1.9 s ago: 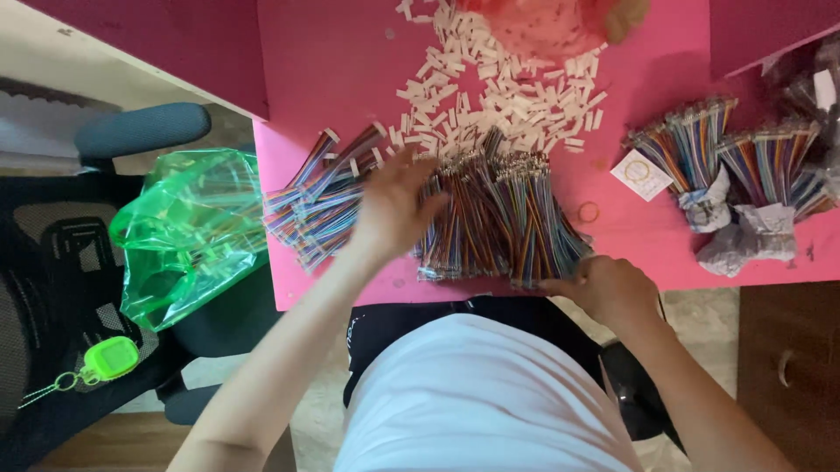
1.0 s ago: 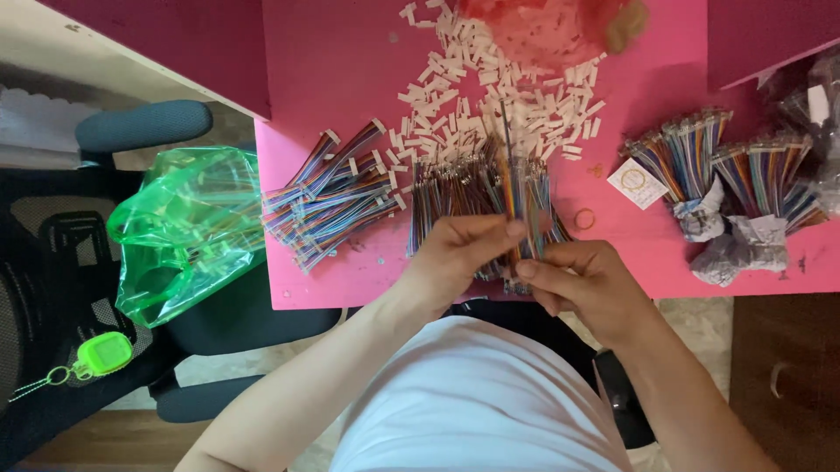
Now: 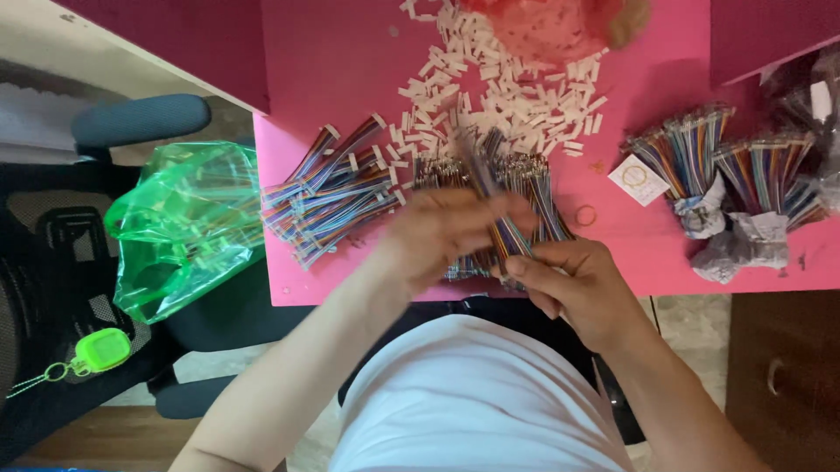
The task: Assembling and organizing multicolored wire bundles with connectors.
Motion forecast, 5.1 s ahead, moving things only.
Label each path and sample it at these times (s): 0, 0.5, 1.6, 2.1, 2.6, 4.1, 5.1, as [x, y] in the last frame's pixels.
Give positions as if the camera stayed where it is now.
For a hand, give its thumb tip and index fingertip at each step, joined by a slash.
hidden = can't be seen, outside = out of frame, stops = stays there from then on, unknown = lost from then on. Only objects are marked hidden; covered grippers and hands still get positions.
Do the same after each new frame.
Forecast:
multicolored ribbon cable: [491, 203] [513, 183] [480, 270] [475, 273] [465, 280] [452, 290] [426, 281]
white plastic connector: hidden hidden hidden hidden hidden [496, 238] [508, 253]
left hand: [495, 199]/[518, 203] [516, 237]/[541, 231] [512, 231]/[525, 232] [515, 236]/[523, 243] [511, 235]/[518, 248] [503, 274]/[507, 287] [493, 269]/[488, 282]
right hand: [515, 266]/[515, 288] [525, 252]/[523, 273] [560, 199]/[545, 237] [540, 207]/[510, 215] [523, 213]/[505, 214] [517, 243]/[497, 225] [525, 249]/[511, 243]

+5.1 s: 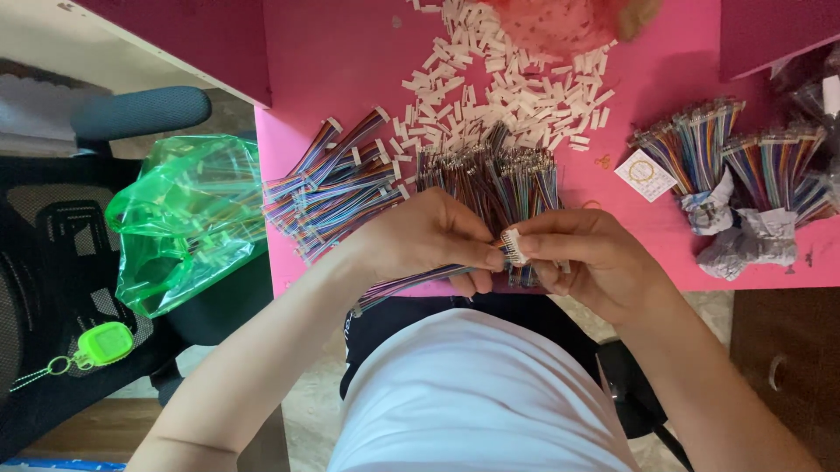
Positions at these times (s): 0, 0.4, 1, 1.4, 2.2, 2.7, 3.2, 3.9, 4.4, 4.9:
multicolored ribbon cable: [430, 274] [431, 277] [428, 281] [436, 248] [366, 186] [331, 121] stops
multicolored ribbon cable: hidden hidden hidden hidden hidden hidden [518, 206] [483, 211] [464, 246] [462, 260]
white plastic connector: [514, 246] [509, 240] [499, 253] [509, 224] [427, 160] [377, 106] stops
left hand: [499, 263]/[493, 276] [497, 263]/[492, 273] [488, 259]/[484, 273] [493, 241]/[479, 259] [417, 172]/[418, 164] [518, 287]/[531, 252] [526, 294]/[531, 270] [475, 165]/[500, 163] [478, 182]/[497, 181] [514, 223]/[516, 233]
right hand: [531, 243]/[516, 236] [518, 248]/[508, 238] [510, 249]/[503, 238] [523, 228]/[513, 219] [542, 207]/[539, 205] [567, 261]/[586, 259] [552, 255]/[557, 286] [486, 302]/[474, 316] [526, 232]/[542, 267] [539, 177]/[551, 239]

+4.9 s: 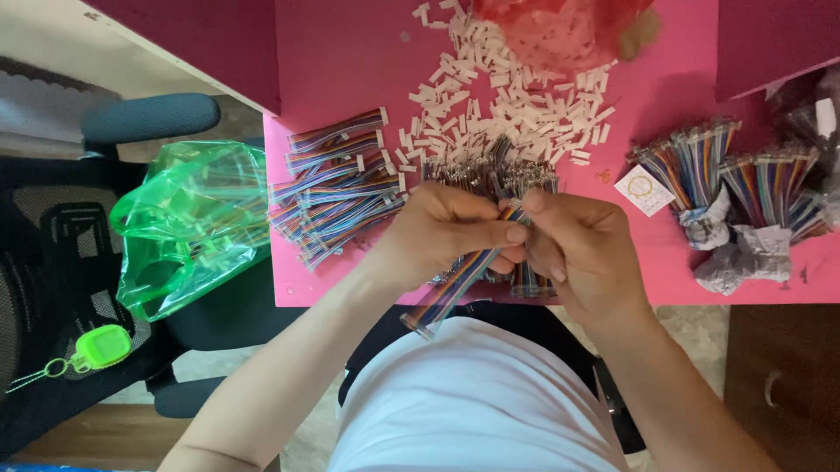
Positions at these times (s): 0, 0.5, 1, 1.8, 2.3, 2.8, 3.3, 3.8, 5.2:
multicolored ribbon cable: [466, 269] [466, 271] [447, 284] [446, 292] [429, 290] [432, 284] [432, 285] [433, 284] [435, 269]
white plastic connector: hidden hidden [528, 226] [509, 253] [513, 266] [519, 265] [521, 263] [521, 256] [510, 244]
left hand: [518, 234]/[520, 244] [510, 231]/[520, 240] [494, 252]/[502, 260] [500, 274]/[504, 283] [492, 282]/[491, 293] [498, 279]/[496, 290] [501, 281]/[495, 290] [504, 273]/[496, 285] [497, 258]/[485, 276]
right hand: [544, 190]/[554, 251] [547, 197]/[552, 243] [535, 229]/[513, 197] [530, 247]/[512, 223] [532, 263]/[513, 256] [537, 261]/[520, 253] [537, 260]/[520, 252] [543, 252]/[522, 246] [518, 246]/[512, 240]

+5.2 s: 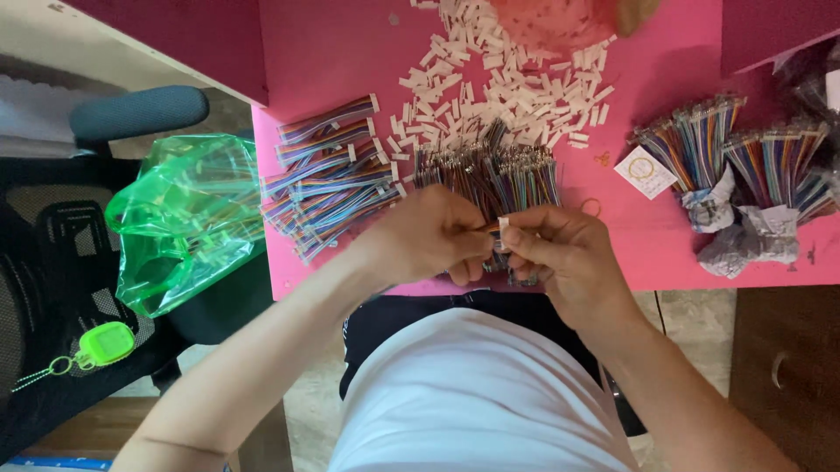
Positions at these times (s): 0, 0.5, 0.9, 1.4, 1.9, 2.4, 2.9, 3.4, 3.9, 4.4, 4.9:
multicolored ribbon cable: [427, 260] [329, 159] stops
multicolored ribbon cable: hidden hidden hidden [526, 196] [481, 189] [473, 266] [471, 271] [473, 273] [464, 262] [459, 265] [452, 278]
white plastic connector: [504, 232] [427, 170] [363, 117] stops
white plastic connector: hidden hidden hidden hidden hidden hidden hidden hidden hidden [561, 247] [520, 226]
left hand: [490, 247]/[479, 265] [468, 224]/[465, 202] [526, 270]/[527, 259] [517, 264]/[517, 236] [474, 168]/[500, 173] [517, 225]/[527, 229] [514, 225]/[527, 233] [513, 219]/[533, 229] [509, 220]/[521, 231] [506, 223]/[518, 234] [496, 248]/[507, 258]
right hand: [513, 233]/[507, 227] [561, 261]/[568, 263] [572, 267]/[597, 257] [550, 242]/[541, 268] [507, 278]/[513, 303] [550, 184]/[543, 225] [557, 187]/[552, 211] [530, 193]/[514, 192] [545, 181]/[542, 219] [550, 194]/[507, 199] [535, 249]/[511, 200]

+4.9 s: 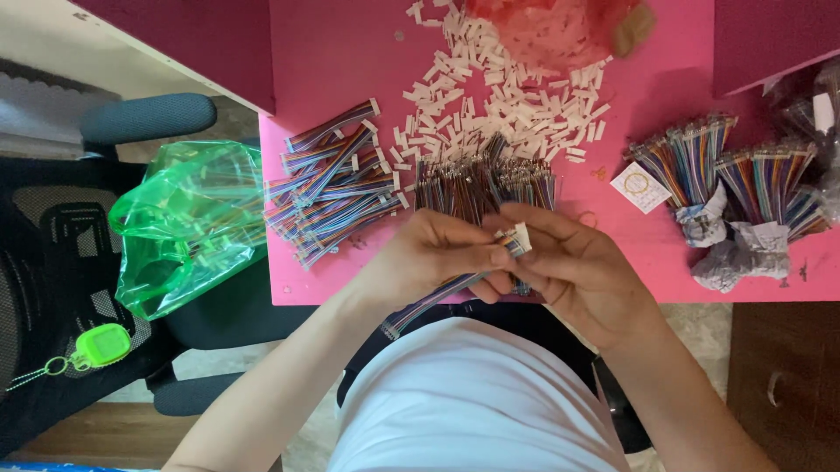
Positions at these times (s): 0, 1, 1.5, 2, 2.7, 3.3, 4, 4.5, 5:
multicolored ribbon cable: [454, 285] [440, 289] [436, 287] [437, 293] [438, 290] [439, 290] [439, 276] [453, 272] [439, 251]
white plastic connector: [522, 235] [528, 262] [523, 259] [518, 258] [522, 260] [524, 263] [515, 247] [518, 241] [513, 238]
left hand: [499, 255]/[509, 265] [501, 279]/[500, 292] [498, 275]/[498, 285] [501, 282]/[495, 294] [503, 280]/[498, 292] [505, 279]/[502, 290] [490, 260]/[493, 277] [508, 260]/[502, 281] [495, 251]/[481, 250]
right hand: [537, 257]/[514, 209] [550, 258]/[526, 250] [545, 258]/[527, 248] [530, 267]/[517, 253] [536, 260]/[518, 250] [534, 263]/[523, 258] [523, 250]/[515, 242] [525, 239]/[515, 236] [516, 244]/[508, 233]

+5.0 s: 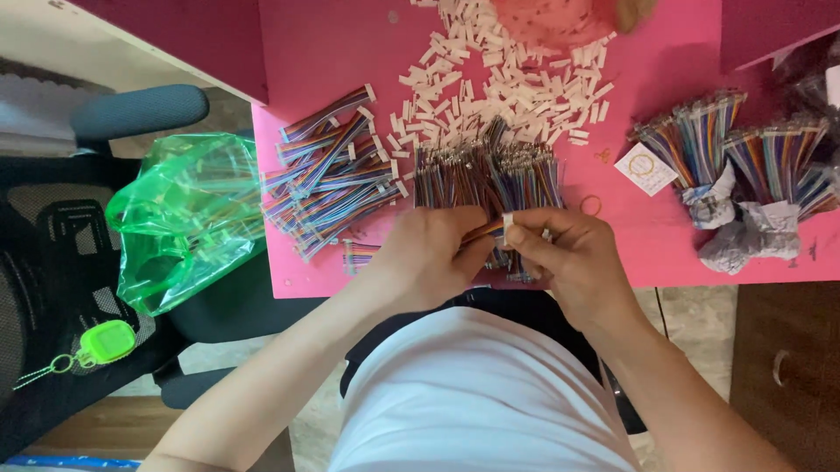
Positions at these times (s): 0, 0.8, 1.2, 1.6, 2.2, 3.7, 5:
multicolored ribbon cable: [427, 246] [337, 175] stops
multicolored ribbon cable: hidden hidden [556, 223] [511, 190] [475, 237] [457, 292] [430, 282]
white plastic connector: [508, 229] [419, 167] [373, 135] stops
left hand: [491, 243]/[476, 242] [400, 180]/[387, 137] [526, 253]/[523, 249] [530, 235]/[548, 230] [485, 171]/[500, 184] [513, 279]/[521, 285] [498, 268]/[498, 278]
right hand: [513, 235]/[505, 224] [563, 268]/[589, 267] [577, 249]/[580, 248] [534, 255]/[526, 261] [529, 263]/[518, 267] [535, 255]/[509, 217] [536, 256]/[520, 243]

